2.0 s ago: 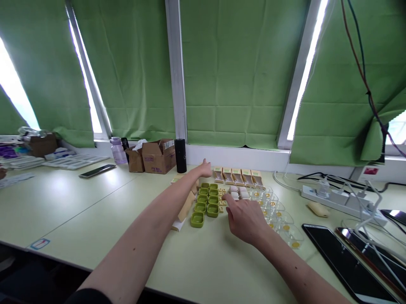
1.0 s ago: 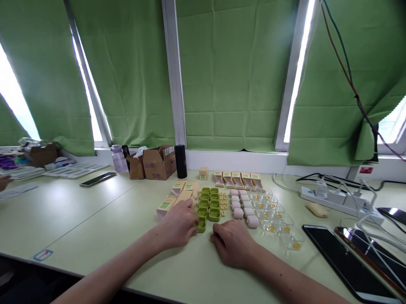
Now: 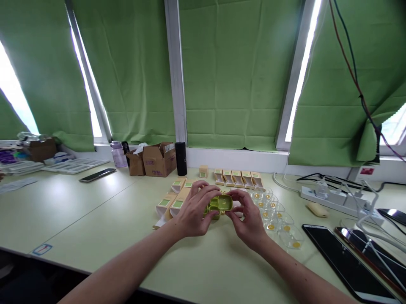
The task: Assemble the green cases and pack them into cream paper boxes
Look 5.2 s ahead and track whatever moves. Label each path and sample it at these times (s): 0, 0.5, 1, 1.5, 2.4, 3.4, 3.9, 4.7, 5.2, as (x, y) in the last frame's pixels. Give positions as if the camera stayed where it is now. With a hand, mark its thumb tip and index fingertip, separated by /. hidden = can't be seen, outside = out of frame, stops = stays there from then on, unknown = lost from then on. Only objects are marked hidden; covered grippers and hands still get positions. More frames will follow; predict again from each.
green case shell: (225, 203) (224, 202) (222, 204) (224, 204) (214, 194) (215, 195) (218, 199) (220, 201) (221, 205)
small yellow ring piece: hidden hidden hidden hidden hidden (224, 214) (226, 205) (228, 202) (225, 206)
left hand: (215, 211)/(222, 196) (218, 207)/(219, 197) (217, 198)/(215, 205) (213, 209)/(221, 194) (217, 203)/(212, 188) (220, 206)/(212, 190) (218, 210)/(215, 193) (221, 213)/(218, 195) (222, 215)/(220, 197)
right hand: (229, 210)/(230, 195) (227, 210)/(230, 194) (225, 211)/(221, 196) (226, 209)/(223, 198) (228, 219)/(220, 219) (230, 212)/(224, 217) (228, 200)/(226, 202) (225, 205)/(229, 202) (230, 208)/(224, 206)

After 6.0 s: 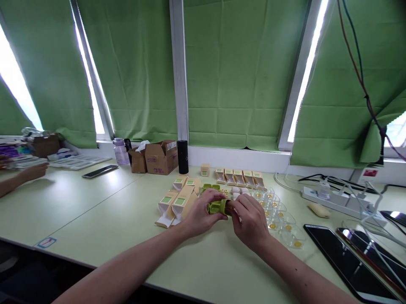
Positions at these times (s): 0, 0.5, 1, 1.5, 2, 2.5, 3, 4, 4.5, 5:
left hand: (227, 217)/(225, 200) (227, 217)/(225, 199) (223, 211)/(223, 194) (219, 202)/(220, 199) (224, 202)/(221, 205) (225, 202)/(220, 205) (225, 201)/(220, 205) (224, 201)/(218, 204) (214, 196)/(215, 201) (222, 206)/(221, 193)
right hand: (232, 206)/(229, 210) (230, 206)/(227, 208) (230, 212)/(226, 193) stops

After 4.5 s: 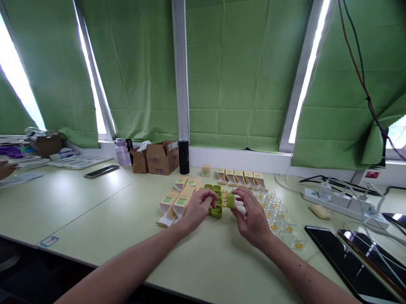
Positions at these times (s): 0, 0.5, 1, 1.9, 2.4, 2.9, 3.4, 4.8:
left hand: (216, 197)/(217, 201) (223, 206)/(223, 193) (224, 209)/(227, 194) (224, 208)/(227, 194) (223, 208)/(226, 194) (224, 207)/(226, 193) (223, 200)/(223, 194) (221, 209)/(230, 196)
right hand: (236, 208)/(231, 194) (235, 209)/(230, 195) (233, 209)/(225, 202) (233, 209)/(225, 204) (232, 208)/(222, 204) (232, 208)/(223, 202) (234, 210)/(229, 193) (231, 205)/(227, 196)

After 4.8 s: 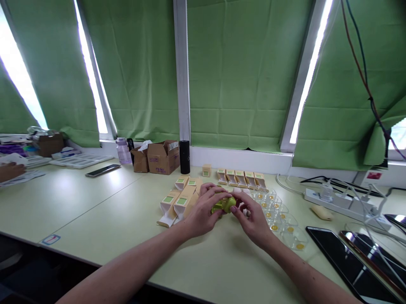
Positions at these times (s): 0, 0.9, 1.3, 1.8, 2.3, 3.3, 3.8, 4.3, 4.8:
green case shell: (229, 204) (218, 189) (219, 189) (218, 189) (219, 192) (223, 197) (225, 198) (226, 201) (227, 201)
pale pink rounded insert: hidden (253, 213) (253, 218) (238, 200) (237, 198) (234, 199) stops
left hand: (222, 209)/(231, 196) (217, 193)/(221, 190) (218, 193)/(220, 190) (217, 192)/(218, 186) (219, 194)/(221, 188) (224, 197)/(222, 193) (226, 201)/(222, 193) (227, 204)/(224, 195) (228, 207)/(221, 201)
right hand: (232, 205)/(228, 196) (252, 213)/(251, 211) (259, 216)/(255, 216) (243, 200)/(237, 197) (240, 200)/(237, 194) (236, 200)/(231, 196) (232, 200)/(231, 199) stops

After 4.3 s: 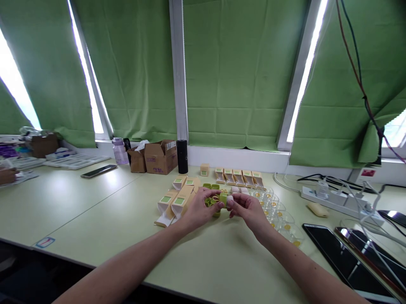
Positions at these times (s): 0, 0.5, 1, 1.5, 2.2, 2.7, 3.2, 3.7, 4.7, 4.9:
left hand: (224, 203)/(221, 194) (225, 206)/(218, 200) (225, 205)/(222, 195) (227, 208)/(224, 187) (224, 202)/(223, 187) (227, 207)/(228, 191) stops
right hand: (227, 200)/(226, 200) (227, 199)/(226, 201) (227, 201)/(228, 199) (228, 200)/(228, 196) (226, 205)/(229, 195) (231, 208)/(222, 198) stops

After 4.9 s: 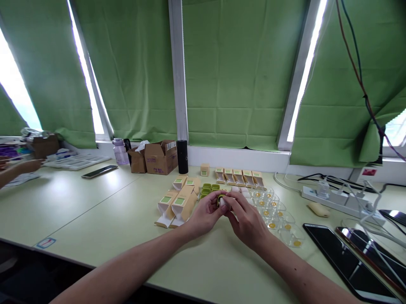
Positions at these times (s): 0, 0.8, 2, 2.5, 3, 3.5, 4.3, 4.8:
green case shell: (220, 200) (224, 198) (224, 200) (219, 191) (214, 186) (213, 185) (207, 181) (207, 182)
pale pink rounded insert: (223, 203) (224, 202) hidden (224, 194) (218, 190) (217, 189) (212, 185) (212, 185)
clear plastic cover with yellow dot: (293, 237) (293, 237) (293, 237) (293, 237) (283, 237) (264, 220) (234, 200) (228, 204)
left hand: (228, 206)/(229, 194) (227, 203)/(227, 190) (220, 207)/(228, 191) (222, 193)/(219, 194) (214, 186)/(216, 197) (213, 185)/(215, 195) (209, 182)/(211, 189) (209, 183)/(211, 190)
right hand: (228, 208)/(221, 198) (231, 208)/(226, 196) (231, 195)/(229, 197) (233, 192)/(230, 199) (279, 219)/(276, 225) (271, 219)/(272, 225) (238, 189)/(234, 191) (227, 212)/(230, 191)

